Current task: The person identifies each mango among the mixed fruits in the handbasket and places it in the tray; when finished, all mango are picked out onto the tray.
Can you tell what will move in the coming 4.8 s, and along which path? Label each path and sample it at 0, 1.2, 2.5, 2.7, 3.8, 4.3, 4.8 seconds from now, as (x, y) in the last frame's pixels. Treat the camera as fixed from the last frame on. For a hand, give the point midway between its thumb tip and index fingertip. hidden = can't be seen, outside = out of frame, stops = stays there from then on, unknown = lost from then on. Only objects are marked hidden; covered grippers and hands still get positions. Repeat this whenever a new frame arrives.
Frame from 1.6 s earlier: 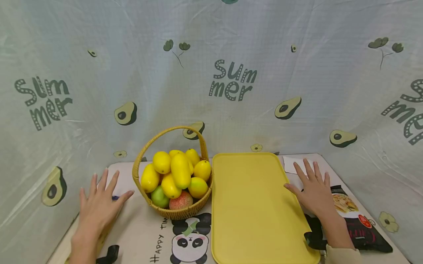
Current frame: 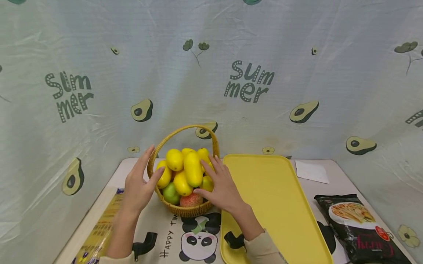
yellow mango: (193, 169) (199, 164) (232, 173) (230, 173) (229, 162) stops
right hand: (195, 175) (195, 166) (228, 173) (225, 173) (224, 165) (227, 166) (221, 162)

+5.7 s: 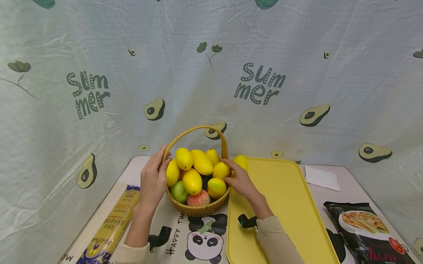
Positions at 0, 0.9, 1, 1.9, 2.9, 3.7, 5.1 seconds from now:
yellow mango: (221, 171) (239, 161) (245, 159) (256, 165) (253, 166) (256, 167) (256, 167)
yellow mango with greenish tip: (217, 188) (217, 188) (217, 188) (217, 188) (217, 188) (216, 189) (222, 175)
right hand: (219, 169) (240, 157) (244, 156) (253, 171) (245, 164) (210, 182) (216, 175)

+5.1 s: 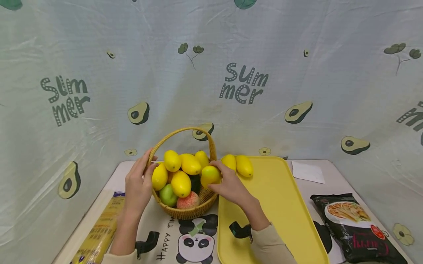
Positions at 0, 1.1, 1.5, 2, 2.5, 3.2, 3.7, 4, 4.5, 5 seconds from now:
yellow mango with greenish tip: (210, 176) (262, 166) (264, 168) (263, 167) (264, 166) stops
right hand: (204, 176) (259, 165) (263, 167) (266, 167) (265, 165) (265, 166) (262, 162) (254, 160) (222, 166) (190, 180)

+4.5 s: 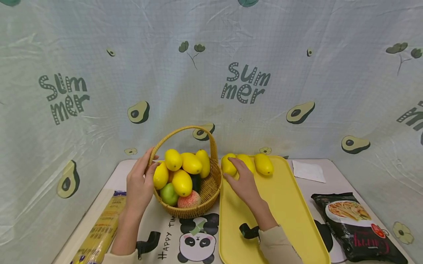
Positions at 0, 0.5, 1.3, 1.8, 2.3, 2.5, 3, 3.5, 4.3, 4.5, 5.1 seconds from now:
yellow mango: (182, 183) (182, 183) (181, 181) (188, 179) (216, 165) (231, 162) (274, 156) (283, 167) stops
right hand: (223, 166) (191, 180) (180, 182) (187, 179) (217, 167) (232, 163) (274, 158) (283, 167) (282, 168) (283, 168) (283, 164)

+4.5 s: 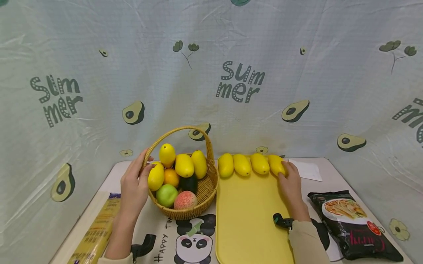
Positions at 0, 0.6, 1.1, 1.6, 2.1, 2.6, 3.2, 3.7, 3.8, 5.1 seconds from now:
yellow mango: (184, 165) (184, 165) (184, 165) (184, 165) (184, 165) (184, 165) (181, 166) (182, 167) (183, 167) (227, 174)
right hand: (279, 167) (279, 163) (256, 162) (221, 171) (195, 182) (181, 170) (176, 168) (180, 168) (181, 168) (226, 175)

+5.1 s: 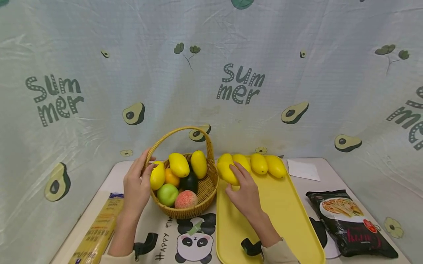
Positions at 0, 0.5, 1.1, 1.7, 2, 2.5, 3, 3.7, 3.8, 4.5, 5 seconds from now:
yellow mango: (228, 173) (234, 188) (229, 191) stops
yellow mango: (179, 165) (179, 165) (179, 165) (179, 165) (179, 165) (179, 165) (179, 165) (175, 161) (174, 161) (181, 168) (195, 175)
right hand: (227, 175) (232, 189) (226, 194) (223, 194) (223, 189) (201, 181) (179, 171) (169, 166) (169, 166) (178, 172) (191, 176)

